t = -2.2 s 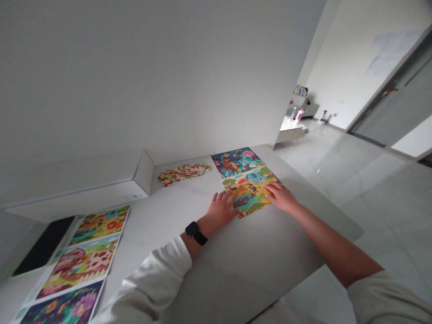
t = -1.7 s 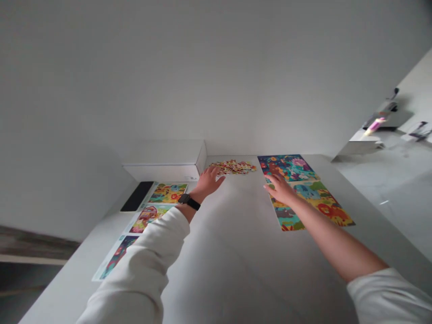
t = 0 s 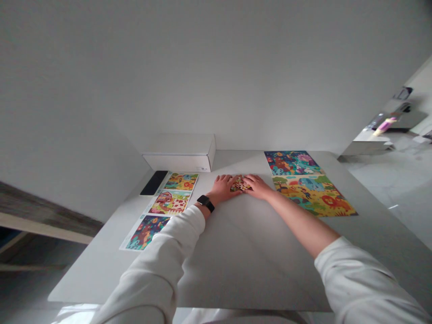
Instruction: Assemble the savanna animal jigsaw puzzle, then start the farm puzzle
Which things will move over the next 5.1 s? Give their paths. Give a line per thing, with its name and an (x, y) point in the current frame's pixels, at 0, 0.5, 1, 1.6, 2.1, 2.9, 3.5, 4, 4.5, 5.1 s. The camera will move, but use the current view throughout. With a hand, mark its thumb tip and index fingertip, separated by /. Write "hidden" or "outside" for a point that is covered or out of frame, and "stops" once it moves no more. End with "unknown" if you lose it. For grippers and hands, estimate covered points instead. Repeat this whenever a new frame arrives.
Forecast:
yellow and brown corner puzzle piece: hidden hidden hidden hidden hidden hidden (247, 206) (250, 205) (252, 209) (267, 219)
left hand: (241, 193)/(239, 177) (236, 185)/(233, 169) (219, 187)/(219, 175) (228, 176)/(230, 173) (227, 172)/(228, 167) (237, 197)/(239, 200) (250, 210)/(242, 210) (245, 204)/(240, 208) (248, 207)/(242, 210) (240, 199)/(241, 204)
right hand: (244, 191)/(240, 180) (250, 186)/(247, 174) (258, 190)/(256, 184) (207, 230)/(193, 210) (205, 241)/(190, 229) (259, 185)/(255, 185) (251, 205)/(252, 205) (252, 206)/(253, 206) (255, 214)/(250, 204) (270, 223)/(269, 219)

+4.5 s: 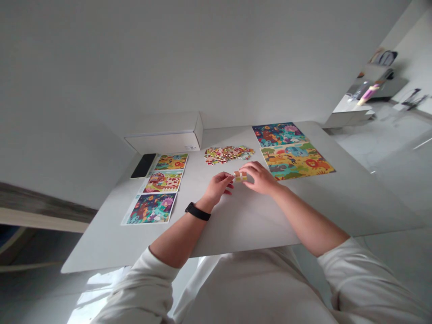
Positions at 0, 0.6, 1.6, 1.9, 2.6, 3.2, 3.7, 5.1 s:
yellow and brown corner puzzle piece: (240, 176) (255, 184) (257, 192) stops
left hand: (236, 174)/(232, 179) (228, 168)/(230, 174) (229, 172)/(228, 170) (209, 156)/(209, 152) (217, 166)/(227, 160) (211, 163)/(219, 152) (205, 159)/(206, 148) (220, 163)/(224, 157)
right hand: (244, 181)/(238, 172) (258, 187)/(257, 184) (256, 183)/(254, 181) (261, 170)/(258, 164) (245, 161)/(242, 156) (249, 156)/(245, 152) (255, 154)/(251, 149) (242, 160)/(239, 153)

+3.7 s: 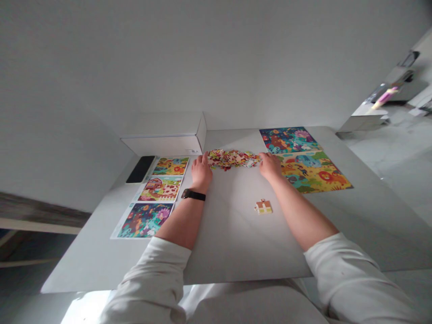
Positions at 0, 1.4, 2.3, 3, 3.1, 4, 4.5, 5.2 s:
brown, pink and yellow edge puzzle piece: hidden hidden (238, 162) (243, 164) (244, 168) (262, 196) stops
left hand: (207, 165)/(208, 152) (224, 170)/(228, 163) (234, 165)/(232, 168) (238, 168)/(235, 169) (239, 171)/(236, 172) (255, 209)/(263, 204) (254, 209)/(262, 203) (252, 204)/(256, 199)
right hand: (263, 162)/(258, 155) (247, 167)/(245, 159) (241, 164)/(239, 161) (248, 168)/(241, 161) (250, 173)/(242, 164) (271, 197)/(262, 195) stops

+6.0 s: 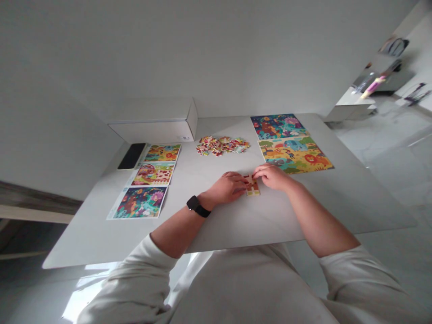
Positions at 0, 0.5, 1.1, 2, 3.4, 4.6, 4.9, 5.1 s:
red-spotted pink and yellow puzzle piece: hidden hidden hidden hidden (224, 150) (247, 143) (247, 168) (247, 171)
left hand: (244, 192)/(252, 189) (238, 179)/(243, 176) (226, 173)/(231, 171) (224, 172)/(230, 169) (214, 153)/(217, 157) (233, 168)/(229, 164) (243, 187)/(248, 184) (244, 190)/(249, 186)
right hand: (262, 176)/(251, 181) (263, 173)/(252, 175) (257, 163)/(253, 162) (225, 162)/(217, 157) (223, 150)/(224, 151) (247, 142)/(250, 142) (249, 165)/(252, 165) (248, 168)/(250, 168)

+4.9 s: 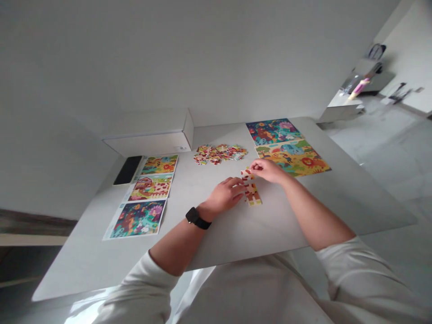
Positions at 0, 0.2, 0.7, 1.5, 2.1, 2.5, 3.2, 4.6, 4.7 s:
left hand: (244, 194)/(249, 191) (245, 198)/(250, 193) (246, 202)/(252, 192) (248, 203)/(251, 190) (250, 199)/(250, 189) (246, 191)/(246, 184) (227, 179)/(228, 174) (193, 160)/(193, 157) (195, 159)/(195, 154)
right hand: (249, 171)/(251, 171) (248, 175)/(249, 174) (249, 177)/(249, 176) (251, 177)/(249, 178) (252, 176)/(249, 177) (255, 177)/(248, 176) (253, 181)/(248, 178) (250, 175)/(246, 177) (250, 174)/(246, 176)

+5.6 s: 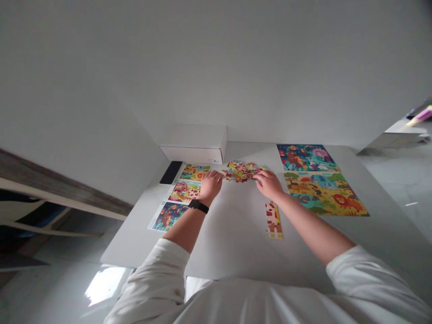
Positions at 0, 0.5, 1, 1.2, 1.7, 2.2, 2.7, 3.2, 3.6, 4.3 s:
pale blue puzzle piece: hidden hidden hidden hidden hidden (263, 178) (275, 184) (271, 192) (268, 194) (271, 196)
left hand: (221, 178)/(224, 177) (237, 188)/(240, 178) (240, 189)/(241, 183) (244, 191)/(246, 182) (259, 195)/(263, 185) (246, 192)/(250, 186) (268, 226)/(271, 215) (273, 251)/(277, 234) (270, 237)/(275, 226) (212, 193)/(219, 187)
right hand: (257, 181)/(251, 179) (260, 179)/(258, 174) (264, 183)/(263, 179) (268, 178)/(266, 173) (267, 171)/(262, 169) (267, 183)/(264, 175) (275, 185)/(278, 184) (275, 195)/(277, 194) (275, 194)/(272, 189) (280, 173)/(277, 168)

